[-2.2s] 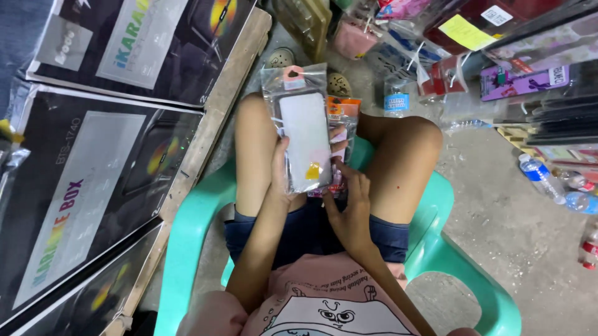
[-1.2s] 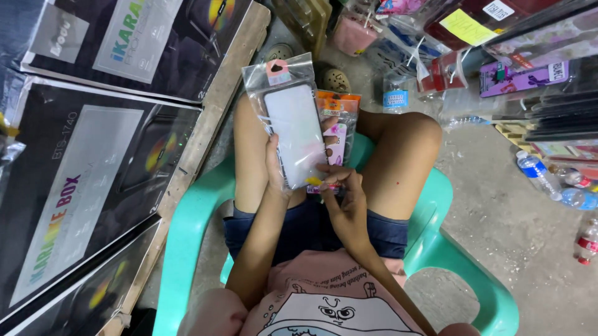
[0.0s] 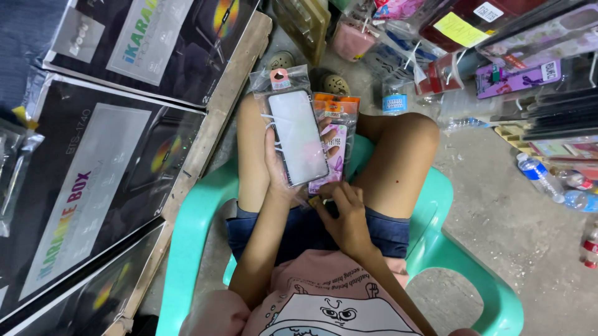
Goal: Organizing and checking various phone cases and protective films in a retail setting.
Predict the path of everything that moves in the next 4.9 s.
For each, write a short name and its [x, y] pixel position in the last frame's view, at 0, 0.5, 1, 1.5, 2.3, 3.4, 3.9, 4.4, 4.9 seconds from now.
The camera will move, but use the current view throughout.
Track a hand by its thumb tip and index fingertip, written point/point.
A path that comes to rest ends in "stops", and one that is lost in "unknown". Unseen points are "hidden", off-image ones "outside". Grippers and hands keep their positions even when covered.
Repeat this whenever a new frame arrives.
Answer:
pink Eiffel Tower phone case with black rim: [298, 137] [299, 137] [317, 175] [417, 190] [361, 159] [316, 165] [316, 166] [320, 164] [322, 167]
clear plastic packaging sleeve: [292, 131] [292, 130] [293, 131] [312, 130] [347, 171] [357, 156] stops
white foam insert sheet: [298, 137] [298, 137] [317, 175] [425, 190] [374, 158] [316, 163] [395, 153] [419, 188] [423, 183]
left hand: [265, 128]/[313, 110] [267, 126]/[314, 110] [279, 126]/[304, 111] [294, 126]/[320, 114] [332, 160]/[323, 128] [299, 144]/[327, 139] [303, 142]/[333, 143] [290, 133]/[339, 137] [292, 134]/[340, 136]
right hand: [320, 201]/[324, 192] [315, 200]/[314, 179] [338, 215]/[338, 206] [424, 237]/[428, 239] [384, 208]/[389, 207] [318, 217]/[323, 209] [407, 190]/[452, 198] [413, 213]/[431, 211] [393, 193]/[417, 172]

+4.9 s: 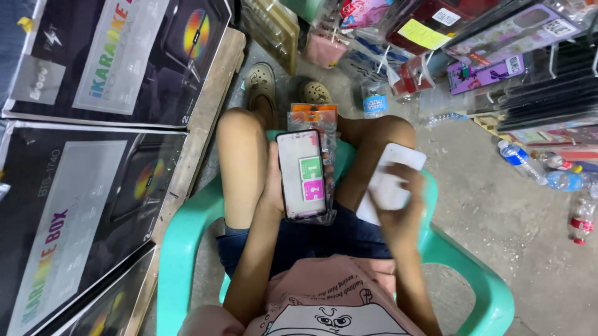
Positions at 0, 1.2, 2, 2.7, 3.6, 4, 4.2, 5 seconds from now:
pink Eiffel Tower phone case with black rim: [301, 175] [297, 181] [300, 183] [298, 178] [303, 170] [299, 161] [300, 160] [304, 156]
green and magenta wipe packets: [312, 178] [399, 184] [400, 179] [401, 173] stops
pink-edged glass screen protector: [299, 173] [297, 181] [300, 182] [301, 176] [356, 166] [327, 161] [322, 159] [333, 152]
left hand: [267, 145]/[315, 142] [273, 150]/[311, 152] [280, 153]/[309, 150] [297, 167]/[305, 155] [289, 170]/[295, 148] [286, 155]/[293, 138] [288, 152]/[295, 141] [283, 145]/[301, 137]
right hand: [371, 194]/[391, 171] [399, 179]/[402, 161] [352, 179]/[371, 158] [315, 192]/[323, 156] [393, 155]/[339, 139] [337, 182]/[337, 159] [334, 179]/[333, 157] [344, 170]/[341, 144]

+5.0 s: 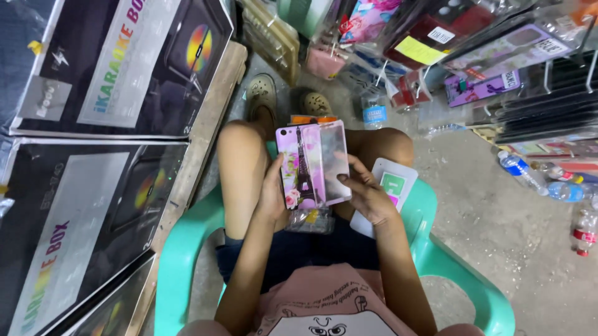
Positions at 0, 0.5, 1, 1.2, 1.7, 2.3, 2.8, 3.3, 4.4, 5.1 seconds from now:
pink Eiffel Tower phone case with black rim: [302, 167] [302, 165] [301, 164] [304, 165] [278, 171] [294, 168] [295, 169] [289, 171] [292, 168] [281, 172]
pink-edged glass screen protector: [331, 163] [333, 163] [333, 162] [335, 163] [364, 166] [362, 168] [362, 161] stops
left hand: [281, 155]/[299, 148] [282, 154]/[301, 149] [282, 156]/[301, 149] [283, 156]/[298, 148] [266, 151]/[294, 135] [259, 151]/[311, 144] [265, 150]/[313, 147] [264, 151]/[306, 147] [261, 148]/[306, 140] [256, 149]/[307, 141]
right hand: [341, 181]/[338, 155] [346, 178]/[339, 156] [348, 176]/[339, 155] [352, 171]/[340, 154] [362, 173]/[342, 155] [389, 172]/[338, 159] [390, 159]/[348, 151] [392, 161]/[351, 148] stops

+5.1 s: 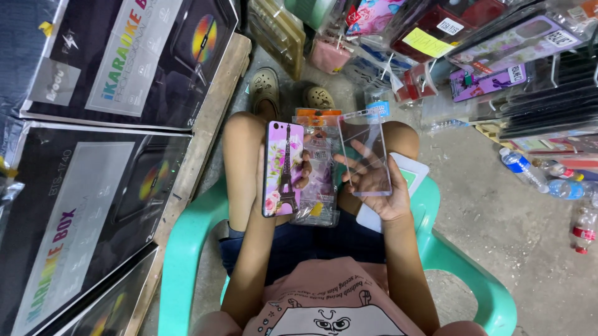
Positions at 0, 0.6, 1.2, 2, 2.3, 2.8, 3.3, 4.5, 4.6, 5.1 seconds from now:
pink Eiffel Tower phone case with black rim: [283, 169] [299, 163] [300, 164] [298, 166] [294, 163] [300, 166] [301, 165] [299, 169] stops
green and magenta wipe packets: [406, 181] [406, 181] [406, 181] [406, 181] [406, 181] [406, 181] [406, 181] [332, 193] [318, 191] [294, 184]
pink-edged glass screen protector: [364, 154] [365, 154] [368, 154] [307, 163] [297, 163] stops
left hand: [259, 146]/[310, 138] [289, 156]/[312, 141] [278, 150]/[309, 139] [272, 152]/[297, 144] [270, 150]/[297, 143] [269, 148]/[299, 142] [273, 148]/[314, 147] [298, 162]/[303, 148] [288, 153]/[310, 152] [282, 149]/[313, 146]
right hand: [394, 157]/[354, 143] [393, 158]/[353, 142] [396, 156]/[354, 142] [300, 187]/[318, 152] [287, 190]/[305, 156] [290, 185]/[307, 151] [287, 185]/[305, 151] [340, 186]/[345, 165] [317, 182]/[324, 162] [362, 184]/[395, 150]

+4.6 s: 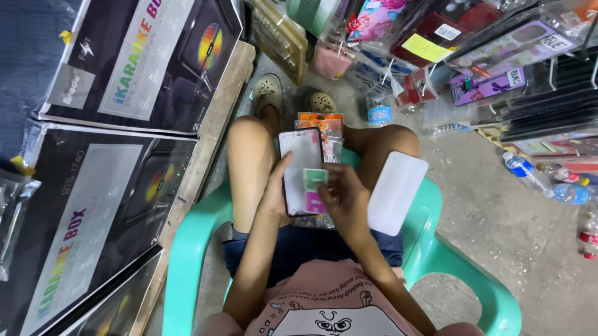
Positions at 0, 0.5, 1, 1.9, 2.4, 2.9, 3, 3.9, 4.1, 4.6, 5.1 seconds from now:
white foam insert sheet: [396, 193] [388, 189] [410, 196] [303, 176] [301, 175] [304, 172] [304, 172] [300, 168] [300, 166] [300, 165] [308, 163]
green and magenta wipe packets: [316, 190] [293, 185] [298, 186] hidden hidden hidden hidden hidden hidden hidden hidden
left hand: [290, 157]/[311, 155] [283, 153]/[314, 150] [286, 152]/[316, 150] [277, 153]/[307, 147] [286, 157]/[308, 154] [300, 168]/[306, 157] [295, 163]/[302, 152] [291, 157]/[304, 141] [289, 156]/[302, 144] [289, 155]/[300, 145] [281, 153]/[303, 145]
right hand: [318, 185]/[324, 165] [364, 187]/[395, 153] [433, 173]/[396, 156] [298, 174]/[309, 154] [315, 176]/[312, 149] [319, 169]/[314, 145] [315, 169]/[312, 145] [314, 199]/[315, 177] [314, 196]/[317, 174] [296, 203]/[317, 171] [326, 194]/[336, 162]

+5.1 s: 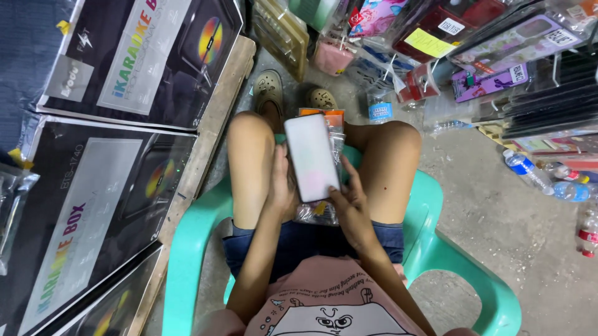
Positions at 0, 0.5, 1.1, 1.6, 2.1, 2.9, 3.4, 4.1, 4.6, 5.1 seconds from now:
pink Eiffel Tower phone case with black rim: [311, 158] [366, 149] [315, 231] [301, 227] [298, 223] [298, 230] [300, 229] [351, 155] [340, 160] [348, 155]
clear plastic packaging sleeve: [337, 163] [316, 173] [323, 160] [322, 166] [305, 155] [328, 172] [253, 129] [312, 152] [241, 142] [239, 152]
white foam insert sheet: [311, 158] [366, 149] hidden hidden hidden hidden hidden [353, 155] [341, 160] [349, 155]
left hand: [283, 147]/[305, 140] [316, 188]/[297, 148] [303, 171]/[313, 164] [296, 171]/[308, 164] [286, 165]/[304, 159] [301, 177]/[316, 167] [249, 155]/[261, 135] [296, 172]/[302, 151] [251, 175]/[256, 141] [264, 183]/[258, 161]
right hand: [328, 189]/[338, 157] [352, 187]/[360, 166] [324, 217]/[325, 209] [337, 217]/[318, 201] [335, 213]/[315, 194] [335, 216]/[314, 195] [340, 219]/[320, 197] [351, 187]/[343, 167] [344, 182]/[333, 166] [347, 180]/[343, 159]

